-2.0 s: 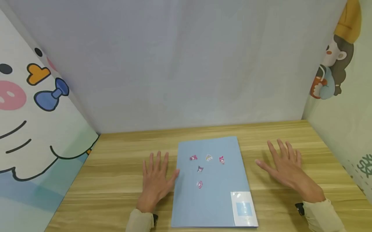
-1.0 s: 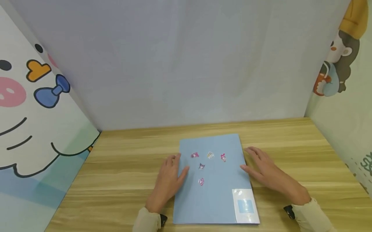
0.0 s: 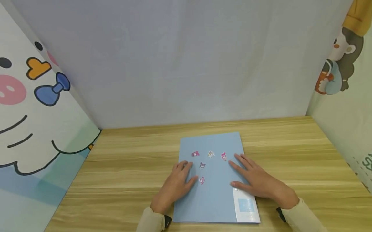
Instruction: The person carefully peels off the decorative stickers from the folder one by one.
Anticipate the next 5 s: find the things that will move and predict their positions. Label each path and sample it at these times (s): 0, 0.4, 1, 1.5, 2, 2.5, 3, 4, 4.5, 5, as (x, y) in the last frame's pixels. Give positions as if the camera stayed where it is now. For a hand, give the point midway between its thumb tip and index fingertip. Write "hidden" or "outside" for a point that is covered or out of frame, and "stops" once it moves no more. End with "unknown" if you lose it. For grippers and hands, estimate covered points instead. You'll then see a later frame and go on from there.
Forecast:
purple cartoon character sticker: (202, 166) (202, 166) (202, 166) (203, 165) (204, 165) (204, 165) (198, 164) (180, 164) (174, 163) (171, 165)
left hand: (192, 167) (193, 168) (195, 165) (199, 163) (200, 161) (199, 161) (192, 160) (178, 158) (172, 158) (169, 160)

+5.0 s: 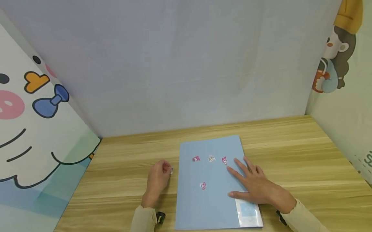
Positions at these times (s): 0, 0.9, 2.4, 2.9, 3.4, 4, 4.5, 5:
left hand: (169, 165) (171, 169) (189, 158) (191, 157) (192, 157) (191, 157) (190, 157) (187, 157)

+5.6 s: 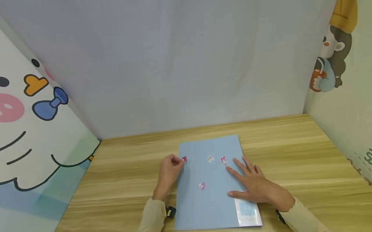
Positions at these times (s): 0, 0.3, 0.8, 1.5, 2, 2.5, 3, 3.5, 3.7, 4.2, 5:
dark pink cartoon sticker: (184, 159) (182, 162) (176, 164) (166, 167) (162, 169) (161, 171) stops
left hand: (180, 160) (177, 162) (173, 163) (164, 165) (159, 165) (157, 168) (157, 167) (160, 168) (160, 168) (167, 167) (186, 171)

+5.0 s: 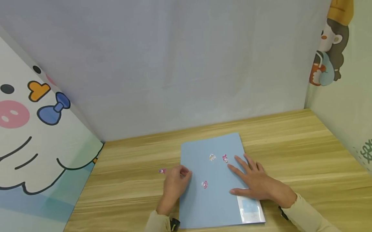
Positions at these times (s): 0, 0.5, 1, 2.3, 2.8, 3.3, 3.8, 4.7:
light pink oval cartoon sticker: (205, 184) (204, 185) (204, 185) (197, 180) (189, 178) (181, 177) (173, 178) (167, 180)
left hand: (188, 170) (199, 179) (200, 180) (191, 176) (184, 173) (178, 172) (171, 174) (166, 176)

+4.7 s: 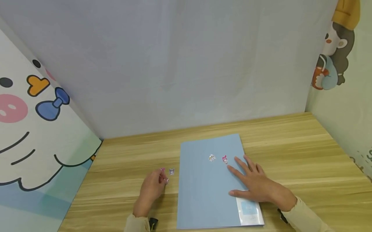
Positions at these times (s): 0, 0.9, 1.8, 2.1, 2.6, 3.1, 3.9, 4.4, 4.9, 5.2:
left hand: (165, 176) (170, 172) (186, 164) (190, 162) (196, 161) (201, 160) (206, 157) (207, 155) stops

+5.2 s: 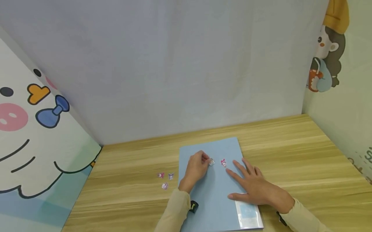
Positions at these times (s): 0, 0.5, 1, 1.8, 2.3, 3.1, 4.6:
white cartoon character sticker: (211, 162) (208, 161) (203, 162) (195, 161) (188, 160) (180, 162) (170, 167)
left hand: (206, 157) (202, 157) (198, 158) (189, 158) (184, 157) (176, 159) (167, 164)

